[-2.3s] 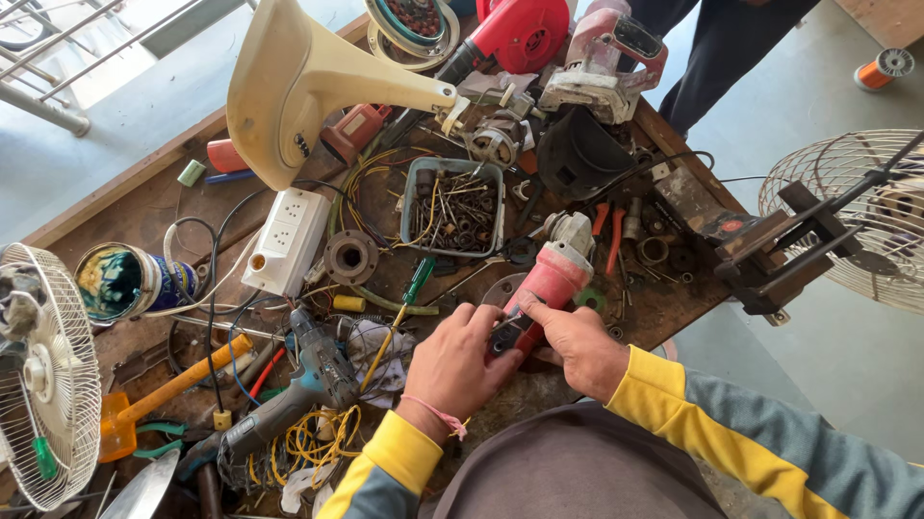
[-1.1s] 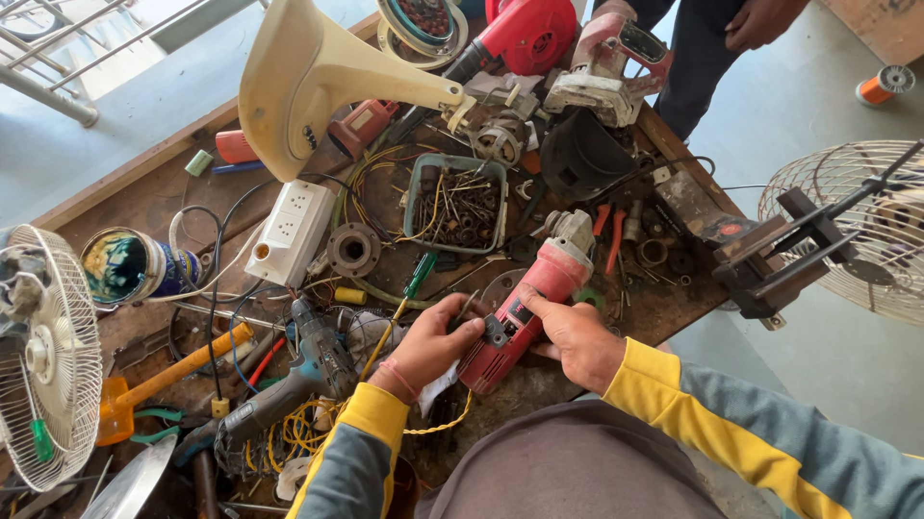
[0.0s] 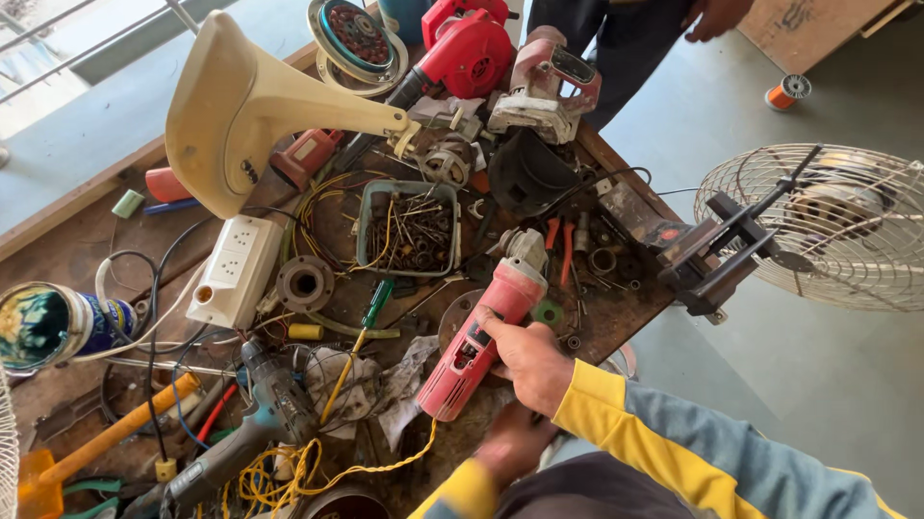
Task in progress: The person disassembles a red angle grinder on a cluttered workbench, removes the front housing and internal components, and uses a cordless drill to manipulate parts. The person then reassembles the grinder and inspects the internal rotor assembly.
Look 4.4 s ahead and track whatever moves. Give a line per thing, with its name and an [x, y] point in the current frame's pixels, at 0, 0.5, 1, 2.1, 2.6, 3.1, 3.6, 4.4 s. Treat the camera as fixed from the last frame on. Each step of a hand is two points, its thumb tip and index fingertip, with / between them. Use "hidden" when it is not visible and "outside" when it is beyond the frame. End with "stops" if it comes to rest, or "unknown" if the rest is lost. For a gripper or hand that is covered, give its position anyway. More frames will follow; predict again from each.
red angle grinder: [488, 324] [482, 336] [481, 357] [477, 351] [473, 352] [470, 355] [487, 341] [490, 357]
left hand: [554, 422]/[538, 397] [570, 404]/[555, 369] [442, 462]/[438, 433] [436, 439]/[432, 413] [431, 436]/[428, 411] [432, 429]/[431, 404] [442, 429]/[445, 403] [464, 437]/[468, 415]
right hand: [482, 310]/[485, 326] [481, 324]/[486, 345] [482, 337]/[478, 349] [465, 374]/[466, 375] [486, 355]/[489, 360] [566, 239]/[560, 254] [524, 246]/[520, 256] [527, 248]/[527, 261]

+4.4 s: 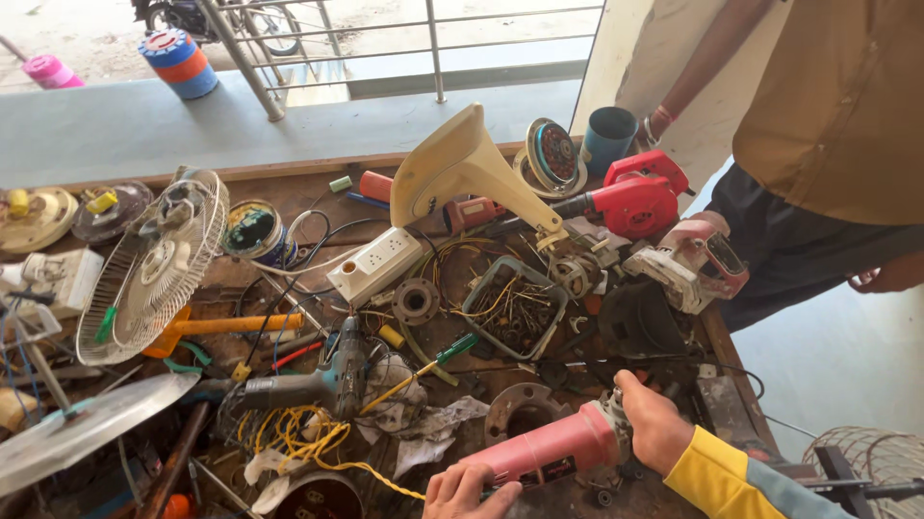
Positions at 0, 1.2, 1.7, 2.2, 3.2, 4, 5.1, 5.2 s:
red angle grinder: [549, 450] [537, 438] [534, 434] [525, 418] [533, 435] [542, 449] stops
left hand: [502, 502]/[515, 484] [459, 495]/[476, 476] [447, 476]/[464, 453] [436, 462]/[453, 438] [470, 474]/[451, 424] [470, 490]/[480, 463] [477, 479]/[477, 468] [477, 475]/[480, 458]
right hand: [618, 376]/[613, 387] [616, 423]/[610, 432] [611, 458]/[623, 448] [602, 426]/[602, 433] [620, 399]/[613, 409] [612, 398]/[594, 412] [588, 435]/[585, 441] [583, 430]/[575, 436]

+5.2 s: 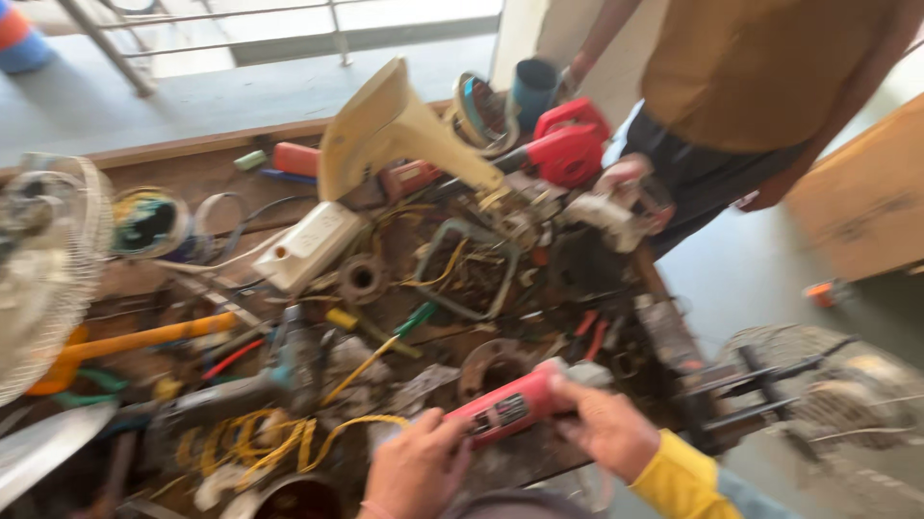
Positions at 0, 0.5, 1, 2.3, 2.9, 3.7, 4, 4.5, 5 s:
red angle grinder: [520, 404] [538, 404] [539, 401] [526, 406] [537, 408] [519, 416] [516, 417] [512, 425] [510, 428]
left hand: [468, 446]/[468, 428] [482, 451]/[486, 435] [484, 441]/[483, 429] [470, 436]/[471, 425] [487, 455]/[476, 420] [494, 480]/[487, 457] [479, 475]/[485, 461] [480, 477]/[484, 471] [478, 478]/[478, 473]
right hand: [558, 378]/[548, 385] [534, 412]/[537, 414] [547, 389]/[542, 398] [527, 381]/[528, 396] [536, 370]/[551, 377] [519, 378]/[522, 388] [507, 378]/[516, 381] stops

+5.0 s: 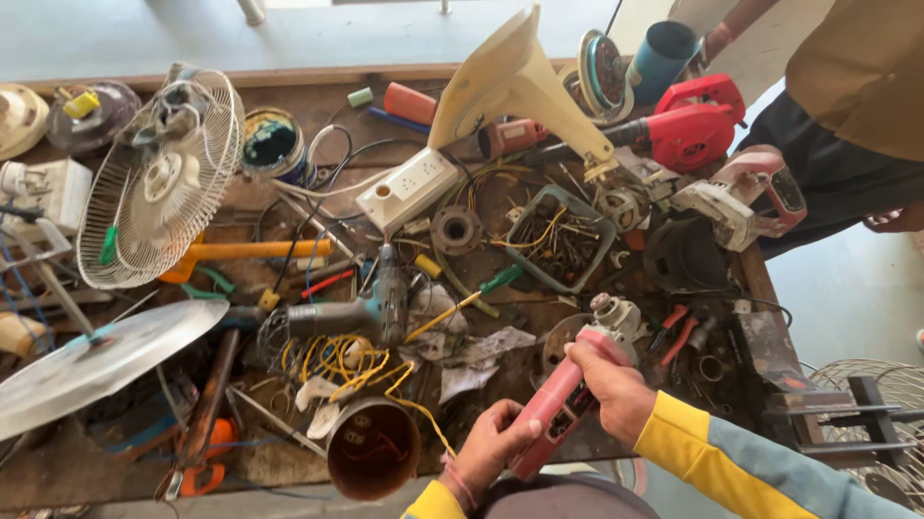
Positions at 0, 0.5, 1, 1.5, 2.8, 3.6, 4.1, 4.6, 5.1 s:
red angle grinder: [569, 389] [572, 392] [581, 387] [588, 378] [577, 340] [592, 310] stops
left hand: [535, 425]/[532, 422] [548, 445]/[527, 416] [547, 444]/[525, 396] [544, 413]/[533, 378] [524, 373]/[508, 332] [533, 377]/[535, 366] [516, 319]/[518, 312] [597, 400]/[597, 385] [658, 384]/[653, 368]
right hand: [573, 344]/[578, 344] [587, 354]/[581, 365] [582, 356]/[581, 367] [597, 354]/[589, 364] [593, 323]/[589, 337] [668, 417]/[654, 421] [662, 453]/[653, 440] [683, 461]/[670, 460] [716, 451]/[702, 453]

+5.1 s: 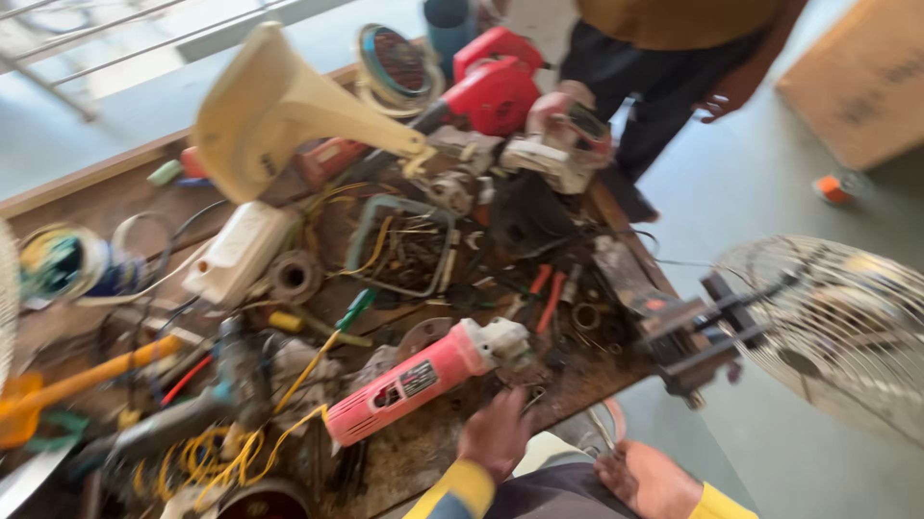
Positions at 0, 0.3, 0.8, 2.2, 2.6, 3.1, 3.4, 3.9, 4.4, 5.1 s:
red angle grinder: [422, 379] [422, 379] [457, 402] [447, 360] [458, 352] [459, 354] [461, 347] [462, 349] [464, 351] [466, 355]
teal cordless drill: [209, 404] [209, 404] [209, 404] [228, 416] [195, 408] [284, 513] [326, 518] [315, 516] [312, 513] [325, 510]
left hand: [528, 416]/[523, 398] [393, 494]/[405, 485] [354, 355]/[350, 369] [216, 449]/[205, 389] [194, 448]/[165, 401] outside/[294, 500] outside/[358, 511] outside/[348, 507] outside/[341, 499] outside/[347, 517]
right hand: [622, 445]/[610, 451] [548, 337]/[541, 347] [522, 387]/[513, 414] [413, 373]/[443, 385] [422, 354]/[448, 372] [422, 348]/[450, 366] [424, 343]/[447, 360] [425, 345]/[452, 366] [427, 345]/[451, 363] [428, 354]/[454, 370]

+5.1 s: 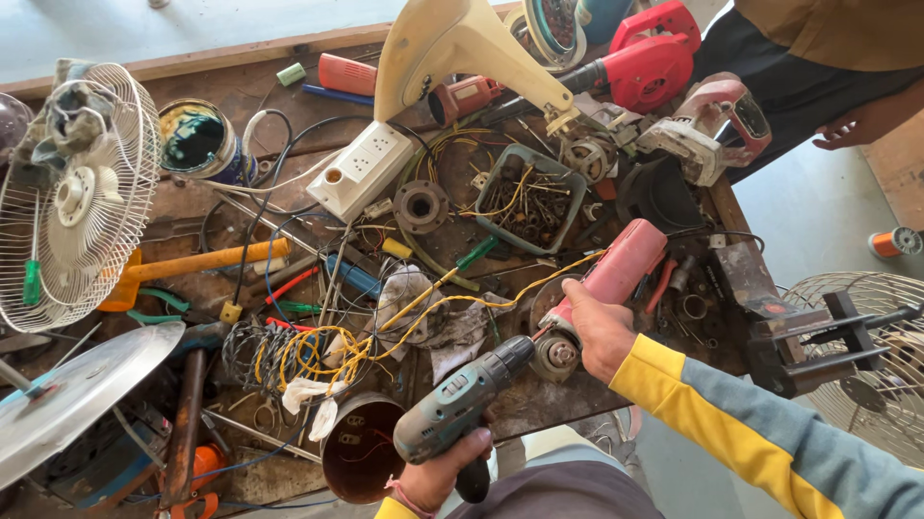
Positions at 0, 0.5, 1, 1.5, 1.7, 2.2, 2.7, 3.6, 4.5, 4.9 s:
red angle grinder: [603, 290] [603, 286] [590, 286] [581, 281] stops
teal cordless drill: [455, 407] [453, 412] [428, 416] [479, 451] [474, 449] [476, 443] [481, 443] [489, 459] [472, 476] [434, 449]
left hand: [486, 439]/[485, 416] [485, 442]/[483, 426] [447, 445]/[466, 417] [509, 488]/[500, 454] [506, 481]/[497, 445] [510, 475]/[499, 433] [512, 473]/[508, 444] [518, 481]/[514, 465] [495, 508]/[484, 466] [468, 486]/[444, 435]
right hand: [567, 282]/[579, 304] [569, 277]/[582, 301] [559, 272]/[557, 291] [546, 266]/[551, 286] [549, 268]/[552, 287] [549, 269]/[553, 289] [549, 269]/[551, 290] [547, 272]/[556, 297] [555, 272]/[555, 284] [567, 277]/[565, 287]

